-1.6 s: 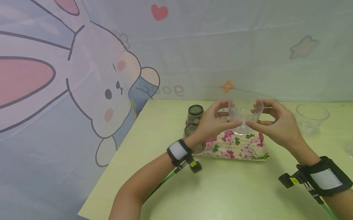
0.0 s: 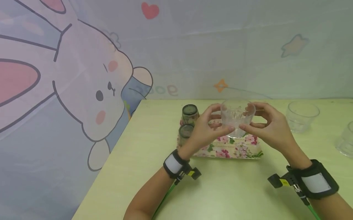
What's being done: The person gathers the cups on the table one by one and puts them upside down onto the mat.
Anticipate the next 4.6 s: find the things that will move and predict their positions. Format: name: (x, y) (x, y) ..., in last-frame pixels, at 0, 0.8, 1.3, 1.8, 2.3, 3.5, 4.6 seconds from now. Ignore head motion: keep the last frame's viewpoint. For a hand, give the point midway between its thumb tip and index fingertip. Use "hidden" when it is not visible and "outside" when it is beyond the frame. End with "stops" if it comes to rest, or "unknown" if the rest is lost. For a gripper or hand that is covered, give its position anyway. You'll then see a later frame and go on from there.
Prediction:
left hand: (229, 116) (230, 119) (229, 120) (233, 126) (232, 125) (232, 123) (231, 122)

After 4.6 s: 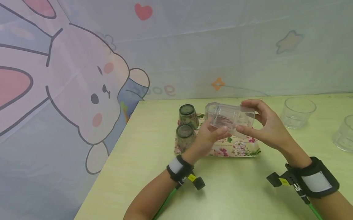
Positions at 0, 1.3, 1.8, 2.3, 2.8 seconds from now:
left hand: (228, 120) (226, 120) (222, 113) (223, 116) (224, 118)
right hand: (240, 116) (234, 120) (234, 121) (230, 123) (233, 118)

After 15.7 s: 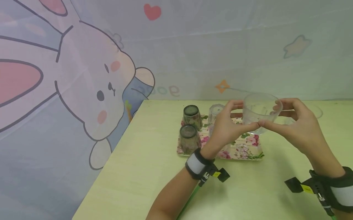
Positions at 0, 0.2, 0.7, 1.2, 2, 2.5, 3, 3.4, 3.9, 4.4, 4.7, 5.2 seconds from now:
large clear faceted cup: (261, 112) (260, 112) (262, 114) (263, 113) (263, 113) (265, 111) (269, 109) (268, 107) (266, 108) stops
right hand: (266, 113) (266, 113) (267, 114) (269, 115) (270, 114) (271, 112) (275, 110) stops

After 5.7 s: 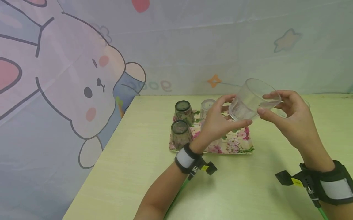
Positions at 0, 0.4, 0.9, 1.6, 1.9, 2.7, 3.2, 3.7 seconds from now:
large clear faceted cup: (253, 100) (252, 100) (250, 98) (249, 96) (248, 95) (247, 96) (245, 97) (243, 98)
left hand: (243, 108) (242, 106) (239, 104) (236, 101) (235, 101) (231, 98) stops
right hand: (262, 104) (262, 104) (263, 103) (260, 105) (258, 106) (253, 107) (251, 108) (258, 101)

